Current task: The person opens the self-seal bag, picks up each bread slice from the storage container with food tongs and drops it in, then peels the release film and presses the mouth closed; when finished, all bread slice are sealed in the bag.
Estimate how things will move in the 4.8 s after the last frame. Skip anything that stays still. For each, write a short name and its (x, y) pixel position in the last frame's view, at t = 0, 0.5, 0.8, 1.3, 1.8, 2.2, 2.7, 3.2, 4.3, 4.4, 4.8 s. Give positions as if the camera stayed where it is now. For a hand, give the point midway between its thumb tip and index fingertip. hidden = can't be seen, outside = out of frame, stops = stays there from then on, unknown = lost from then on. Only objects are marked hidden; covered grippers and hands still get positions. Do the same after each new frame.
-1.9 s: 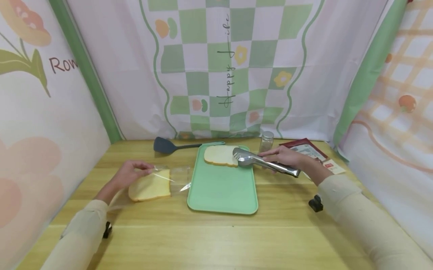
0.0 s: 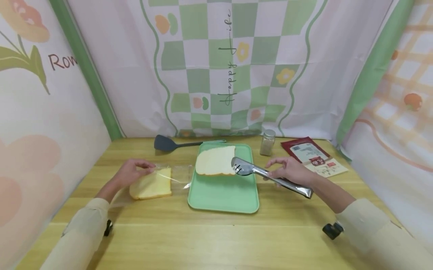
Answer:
metal food tongs: (271, 177) (260, 186) (255, 184) (251, 184) (252, 187) (246, 183) (242, 182) (243, 181) stops
white bread slice: (216, 161) (202, 179) (198, 180) (197, 175) (196, 180) (196, 181) (193, 180) (193, 183) (194, 168) (194, 168) (195, 172)
left hand: (163, 169) (162, 168) (160, 167) (161, 171) (169, 175) (168, 175) (166, 172) (164, 170) (177, 169) stops
right hand: (275, 172) (265, 182) (259, 180) (258, 180) (256, 182) (251, 179) (246, 177) (248, 177) (251, 173) stops

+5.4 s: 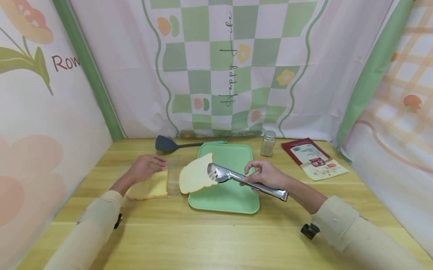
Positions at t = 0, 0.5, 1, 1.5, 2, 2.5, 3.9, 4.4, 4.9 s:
metal food tongs: (247, 181) (233, 185) (221, 187) (216, 187) (214, 191) (212, 191) (194, 192) stops
white bread slice: (198, 174) (186, 173) (176, 175) (171, 174) (169, 181) (167, 182) (153, 180) stops
right hand: (253, 178) (242, 181) (229, 183) (226, 185) (221, 187) (219, 186) (202, 188) stops

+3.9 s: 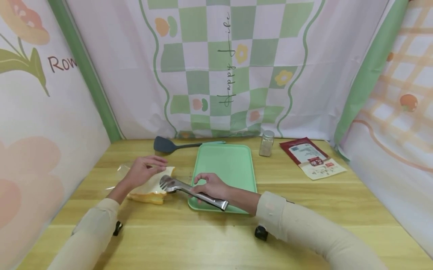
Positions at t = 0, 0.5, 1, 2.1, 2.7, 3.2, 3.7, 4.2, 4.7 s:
metal food tongs: (193, 193) (193, 190) (193, 192) (250, 184) (273, 177) (286, 174) (293, 176) stops
right hand: (201, 188) (201, 186) (202, 187) (257, 177) (281, 172) (292, 171) (298, 174) (302, 176) (303, 177)

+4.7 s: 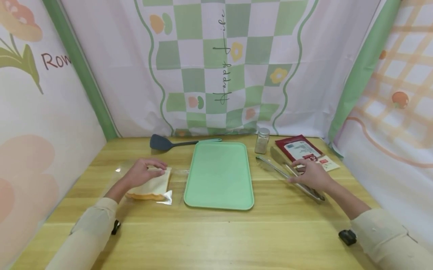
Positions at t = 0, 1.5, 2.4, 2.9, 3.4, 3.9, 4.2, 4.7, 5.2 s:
right hand: (297, 174) (196, 175) (196, 165) (194, 165) (195, 161) (189, 161) (190, 162) (194, 163) (195, 163)

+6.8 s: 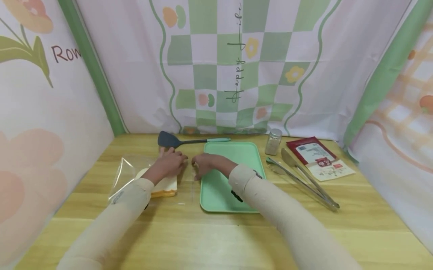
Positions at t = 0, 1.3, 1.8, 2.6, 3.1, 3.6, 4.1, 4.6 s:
right hand: (202, 170) (201, 156) (202, 156) (202, 158) (201, 161) (200, 159) stops

